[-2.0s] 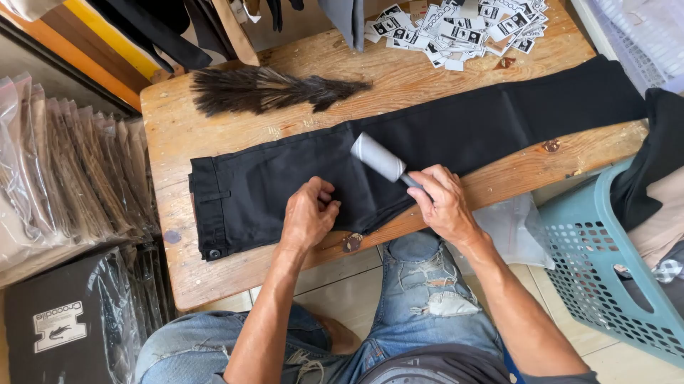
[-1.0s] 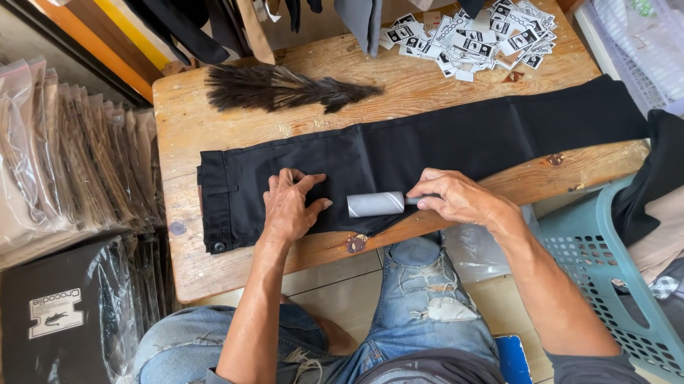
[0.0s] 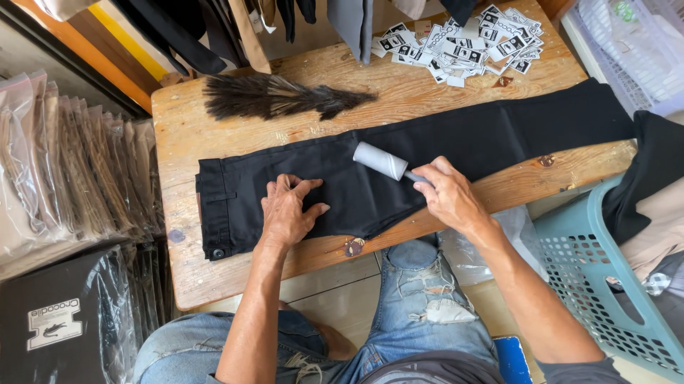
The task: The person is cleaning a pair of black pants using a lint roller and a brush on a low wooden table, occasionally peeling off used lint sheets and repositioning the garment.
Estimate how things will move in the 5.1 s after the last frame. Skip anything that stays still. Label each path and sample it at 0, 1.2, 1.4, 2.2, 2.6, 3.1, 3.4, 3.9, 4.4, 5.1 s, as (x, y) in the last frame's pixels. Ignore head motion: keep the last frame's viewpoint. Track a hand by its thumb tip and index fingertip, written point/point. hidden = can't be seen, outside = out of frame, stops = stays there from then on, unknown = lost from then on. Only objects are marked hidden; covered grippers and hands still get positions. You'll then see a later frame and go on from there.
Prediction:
gray lint roller: (389, 165) (447, 130) (373, 195) (468, 180) (446, 183) (417, 184) (454, 166) (476, 167) (478, 181) (477, 186)
black pants: (409, 155) (412, 164) (413, 163) (411, 167) stops
left hand: (322, 209)/(320, 184) (331, 199)/(309, 168) (331, 198)/(309, 167) (335, 199)/(310, 168) (338, 202)/(310, 168) stops
right hand: (417, 185)/(412, 177) (446, 159)/(449, 151) (391, 224)/(385, 213) (472, 212)/(470, 203) (459, 213)/(455, 205) (432, 212)/(427, 204) (461, 197)/(460, 188) (484, 199)/(483, 188) (486, 212)/(484, 202) (488, 217)/(486, 206)

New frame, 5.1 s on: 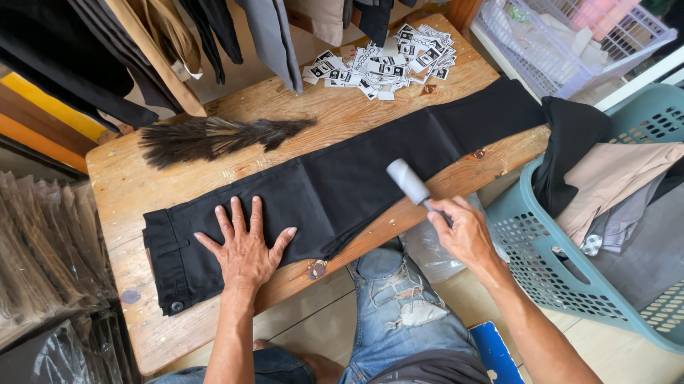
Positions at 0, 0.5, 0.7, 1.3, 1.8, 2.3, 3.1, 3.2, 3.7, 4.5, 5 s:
gray lint roller: (415, 189) (419, 181) (371, 210) (437, 150) (372, 158) (302, 202) (324, 215) (355, 184) (416, 141) (397, 134) (397, 134)
black pants: (348, 185) (348, 184) (349, 181) (348, 187) (351, 186) (350, 180) (352, 182) (350, 185) (323, 195) (330, 190) (330, 190)
left hand: (291, 229)/(257, 201) (291, 228)/(257, 201) (292, 229)/(257, 202) (291, 229)/(258, 202) (291, 231)/(258, 202) (292, 231)/(253, 203) (288, 232)/(255, 203) (284, 235)/(251, 205) (247, 243)/(223, 221) (291, 208)/(290, 187) (281, 218)/(276, 195)
right hand: (431, 216)/(426, 205) (433, 209)/(430, 199) (393, 235)/(385, 224) (446, 174)/(443, 167) (383, 184)/(381, 174) (328, 222)/(319, 211) (347, 236)/(339, 225) (371, 210)/(365, 195) (422, 168)/(421, 157) (405, 161)/(409, 147) (403, 162)/(409, 149)

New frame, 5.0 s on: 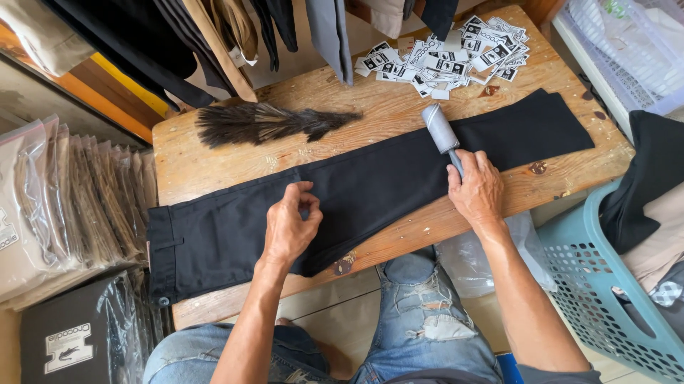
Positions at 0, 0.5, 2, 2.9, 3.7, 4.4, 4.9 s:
left hand: (314, 210)/(311, 187) (333, 223)/(338, 211) (324, 201)/(310, 192) (313, 203)/(309, 194) (325, 202)/(320, 187) (326, 225)/(324, 209) (323, 202)/(320, 190)

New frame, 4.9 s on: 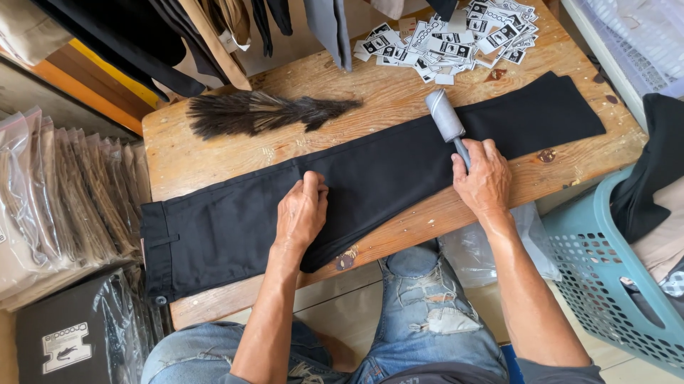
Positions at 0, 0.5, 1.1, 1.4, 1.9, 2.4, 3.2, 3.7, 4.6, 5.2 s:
gray lint roller: (449, 124) (450, 124) (449, 125) (453, 127) (359, 188) (312, 221) (435, 172) (351, 243) (385, 202) (528, 84)
black pants: (369, 179) (369, 179) (369, 179) (369, 179) (366, 178) (364, 193) (360, 192) (358, 191) (323, 216) (310, 223)
left hand: (323, 194)/(320, 183) (325, 196)/(326, 180) (359, 271)/(365, 244) (376, 283)/(351, 225) (365, 323)/(330, 261) (361, 311)/(330, 264) (347, 303)/(325, 262) (333, 292)/(306, 258) (347, 248)/(328, 214) (360, 229)/(340, 191)
right hand: (452, 157)/(462, 144) (453, 156)/(462, 144) (453, 157)/(461, 144) (456, 159)/(462, 141) (379, 216)/(372, 205) (343, 243)/(331, 229) (446, 206)/(444, 188) (377, 270)/(368, 257) (398, 238)/(397, 221) (515, 132)/(519, 130)

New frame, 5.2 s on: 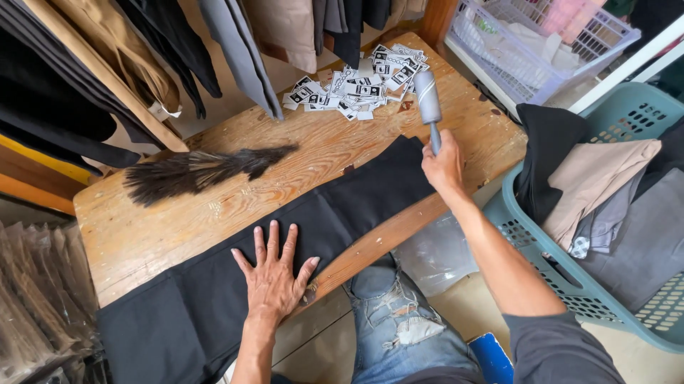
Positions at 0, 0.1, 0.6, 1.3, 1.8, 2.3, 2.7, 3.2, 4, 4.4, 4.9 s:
gray lint roller: (430, 108) (424, 101) (413, 91) (383, 115) (414, 92) (387, 118) (407, 92) (415, 94) (405, 97) (400, 100) (408, 99)
black pants: (269, 265) (270, 262) (273, 261) (278, 257) (279, 257) (282, 255) (282, 255) (280, 253) (279, 246) stops
left hand: (317, 258)/(291, 227) (318, 257)/(292, 226) (320, 257)/(294, 225) (321, 256)/(295, 224) (323, 256)/(296, 225) (324, 256)/(297, 224) (324, 257)/(298, 225) (324, 256)/(298, 224) (279, 227)/(268, 215) (275, 226)/(268, 217) (271, 224)/(261, 212)
right hand: (431, 147)/(433, 146) (429, 143)/(429, 136) (420, 137)/(421, 127) (416, 146)/(408, 137) (414, 135)/(421, 127) (415, 148)/(413, 136) (416, 130)/(423, 127) (429, 137)/(431, 129) (412, 128)/(418, 125) (406, 131)/(413, 127) (413, 132)/(425, 128)

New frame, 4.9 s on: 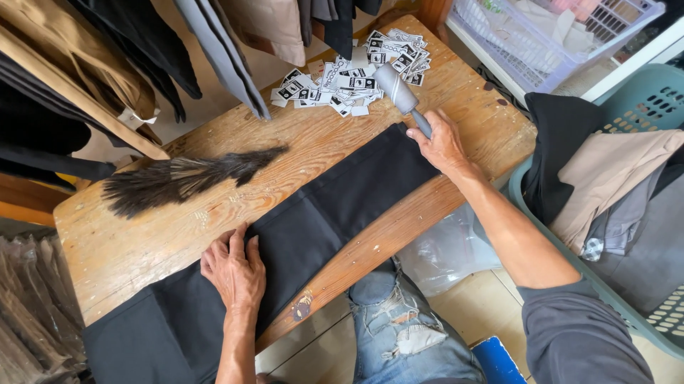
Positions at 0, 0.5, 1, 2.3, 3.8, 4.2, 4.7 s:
gray lint roller: (402, 96) (420, 99) (444, 92) (447, 92) (444, 113) (433, 123) (433, 123)
black pants: (264, 258) (263, 258) (269, 257) (277, 248) (254, 260) stops
left hand: (256, 238)/(245, 225) (334, 201)/(329, 187) (404, 151)/(400, 142) (428, 159)/(417, 147) (262, 291)/(230, 262) stops
right hand: (408, 132)/(421, 127) (424, 131)/(434, 121) (445, 129)/(450, 110) (446, 126)/(452, 109) (452, 147)/(451, 134) (438, 176)/(434, 172) (465, 187)/(469, 186)

